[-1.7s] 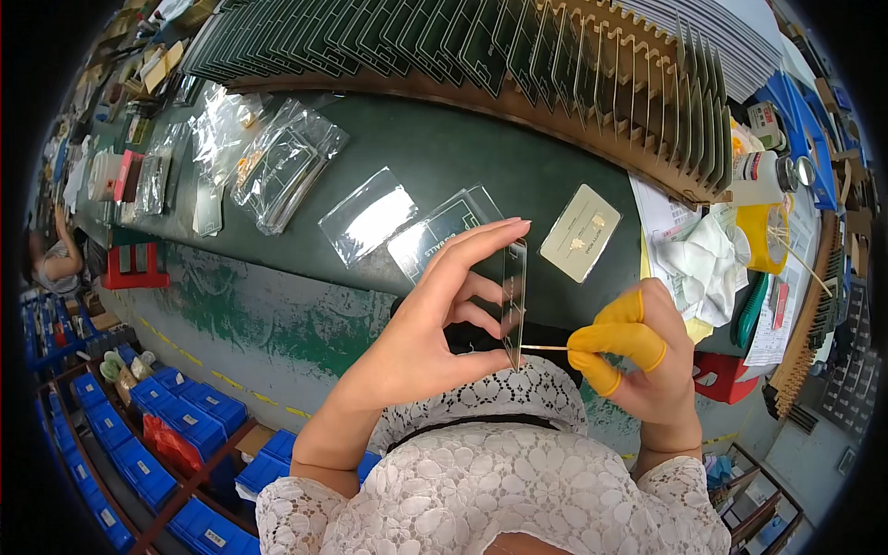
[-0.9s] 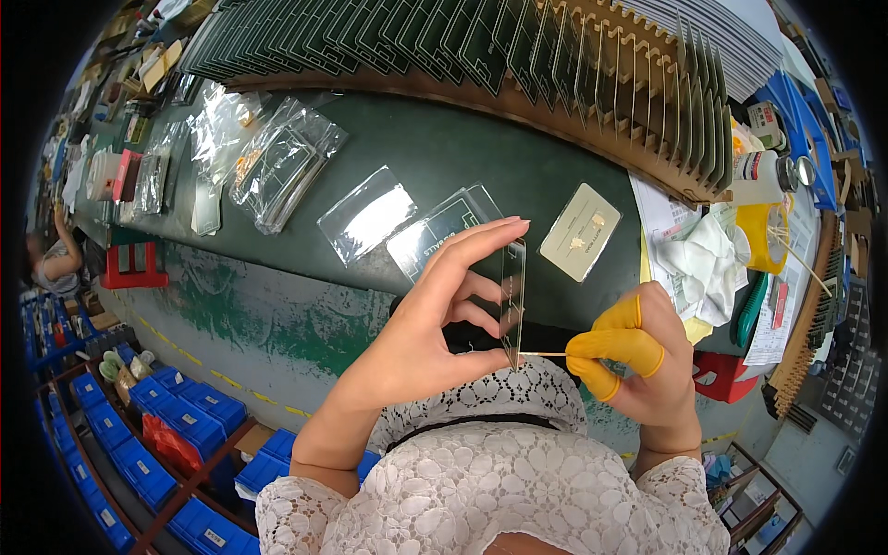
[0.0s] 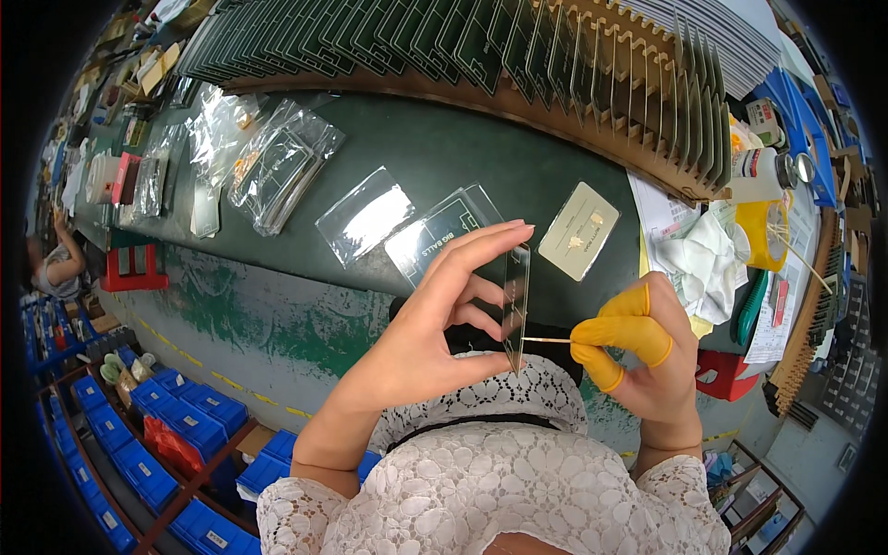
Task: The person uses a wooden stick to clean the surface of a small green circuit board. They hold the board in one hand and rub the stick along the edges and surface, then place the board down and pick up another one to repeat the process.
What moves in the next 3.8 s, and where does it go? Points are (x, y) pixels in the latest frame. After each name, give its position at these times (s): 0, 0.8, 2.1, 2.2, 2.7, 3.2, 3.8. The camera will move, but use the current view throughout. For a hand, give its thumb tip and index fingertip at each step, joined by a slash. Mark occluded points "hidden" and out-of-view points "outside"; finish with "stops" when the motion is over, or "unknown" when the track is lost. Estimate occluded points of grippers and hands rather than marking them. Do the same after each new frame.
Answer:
thin wooden stick: (549, 340) (598, 254) (551, 340) (551, 343) (551, 346) (549, 351) (556, 337)
right hand: (569, 351)/(586, 329) (613, 276)/(623, 260) (573, 353)/(588, 330) (573, 354)/(587, 331) (573, 356)/(591, 332) (572, 362)/(588, 336) (579, 347)/(595, 325)

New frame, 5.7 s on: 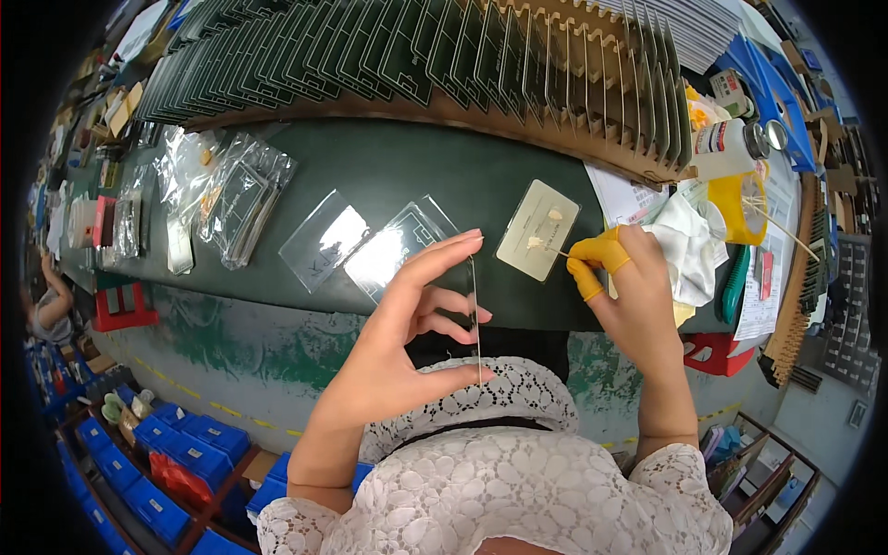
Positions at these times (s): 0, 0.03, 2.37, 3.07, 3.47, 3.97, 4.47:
thin wooden stick: (561, 253) (558, 252) (519, 343) (523, 333) (522, 334) (560, 251) (546, 291)
right hand: (582, 272)/(587, 254) (579, 272)/(585, 254) (546, 347)/(557, 326) (549, 343)/(561, 319) (550, 341)/(562, 319) (579, 268)/(586, 254) (567, 305)/(579, 287)

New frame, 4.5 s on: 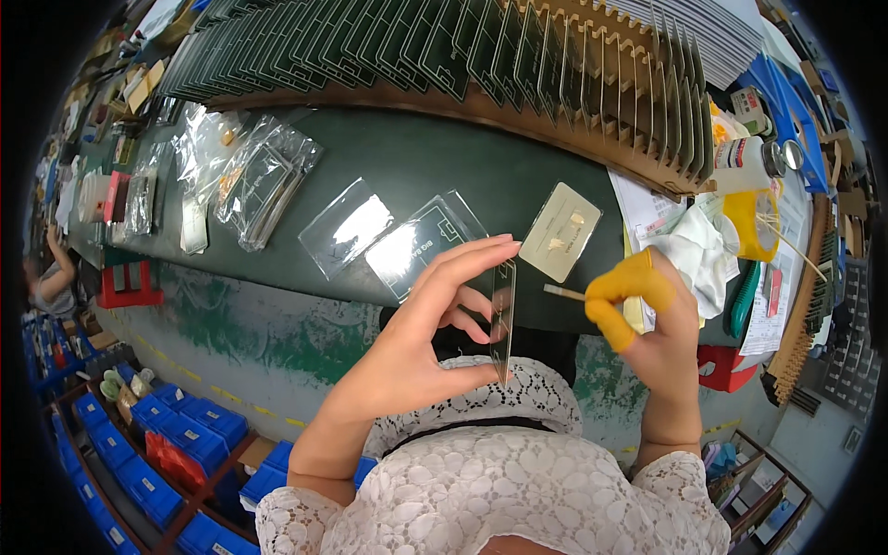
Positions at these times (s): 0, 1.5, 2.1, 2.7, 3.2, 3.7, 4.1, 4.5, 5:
thin wooden stick: (566, 293) (542, 330) (548, 325) (545, 323) (543, 330) (543, 330) (544, 328) (545, 325) (548, 318)
right hand: (586, 308)/(600, 290) (569, 343)/(581, 320) (571, 336)/(588, 316) (569, 337)/(585, 314) (569, 341)/(584, 318) (568, 340)/(582, 317) (570, 338)/(584, 315) (570, 337)/(585, 314) (572, 335)/(589, 309)

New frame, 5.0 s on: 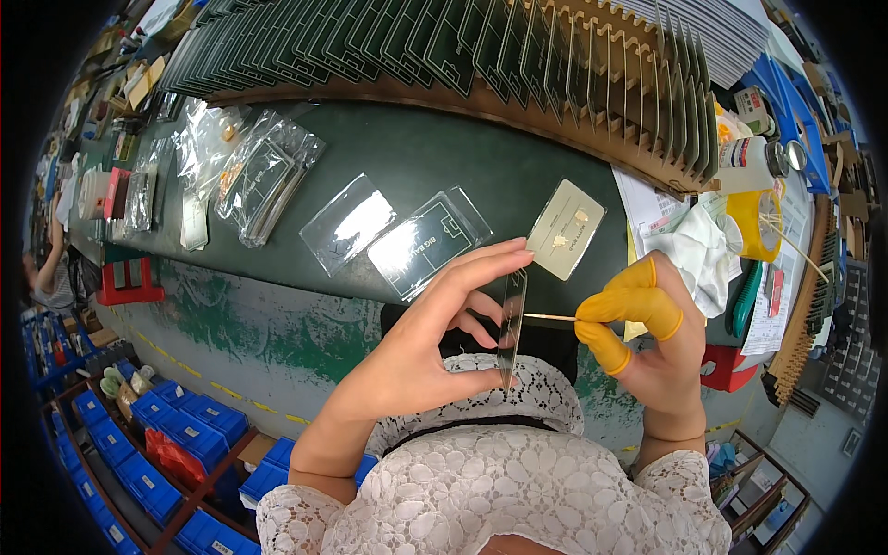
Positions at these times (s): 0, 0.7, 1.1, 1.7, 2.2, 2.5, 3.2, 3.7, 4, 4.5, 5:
thin wooden stick: (552, 316) (549, 320) (549, 320) (550, 323) (587, 259) (582, 253) (558, 321) (553, 316) (552, 319) (551, 323) hidden
right hand: (575, 334)/(593, 307) (573, 333)/(592, 311) (574, 334)/(591, 310) (574, 334)/(590, 313) (603, 283)/(617, 267) (601, 270)/(612, 256) (581, 336)/(598, 314) stops

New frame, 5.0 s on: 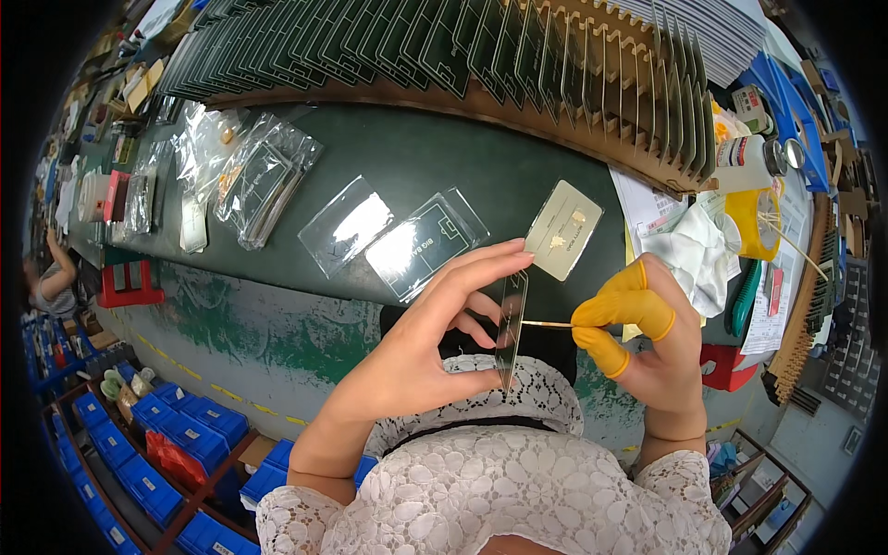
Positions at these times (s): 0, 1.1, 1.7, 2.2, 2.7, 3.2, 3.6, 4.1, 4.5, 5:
small green board: (512, 327) hidden (507, 326) (504, 318) (506, 311) (508, 317) (510, 324) stops
thin wooden stick: hidden (552, 318) (586, 273) (581, 251) (583, 260) (548, 306) (548, 309) (551, 311) stops

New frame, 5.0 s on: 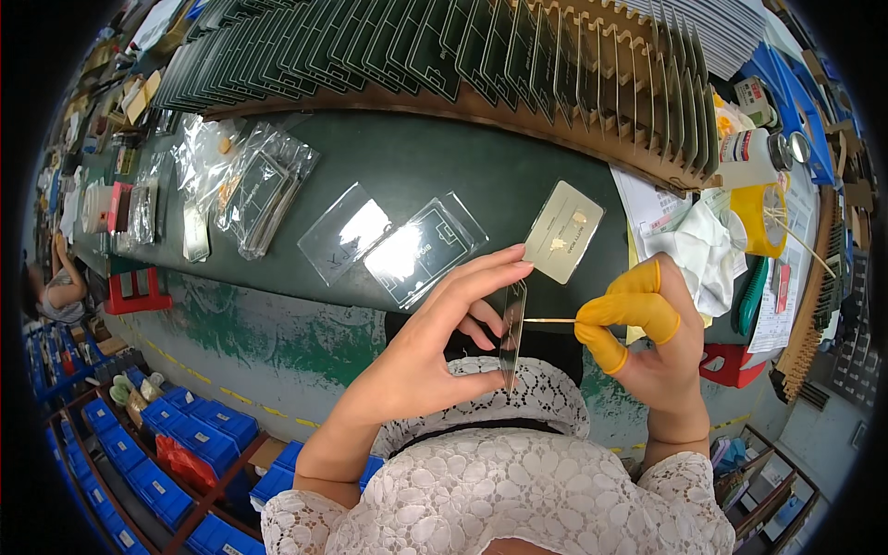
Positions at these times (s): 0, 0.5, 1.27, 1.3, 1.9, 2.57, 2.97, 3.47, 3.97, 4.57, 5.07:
thin wooden stick: (551, 321) (570, 289) (579, 283) (575, 291) (554, 307) (554, 308) (553, 312) (549, 321) (546, 331) (558, 309) (547, 340)
left hand: (503, 381)/(526, 267) (508, 385)/(512, 260) (507, 381)/(512, 254) (507, 381)/(513, 255) (506, 383)/(521, 266) (507, 385)/(523, 266) unknown
right hand: (576, 332)/(594, 309) (594, 305)/(611, 284) (596, 297)/(610, 278) (593, 307)/(609, 286) (579, 322)/(596, 299) (579, 326)/(596, 300) (578, 329)/(594, 305) (577, 334)/(590, 311) (574, 341)/(587, 318) (582, 325)/(599, 300) (573, 349)/(589, 324)

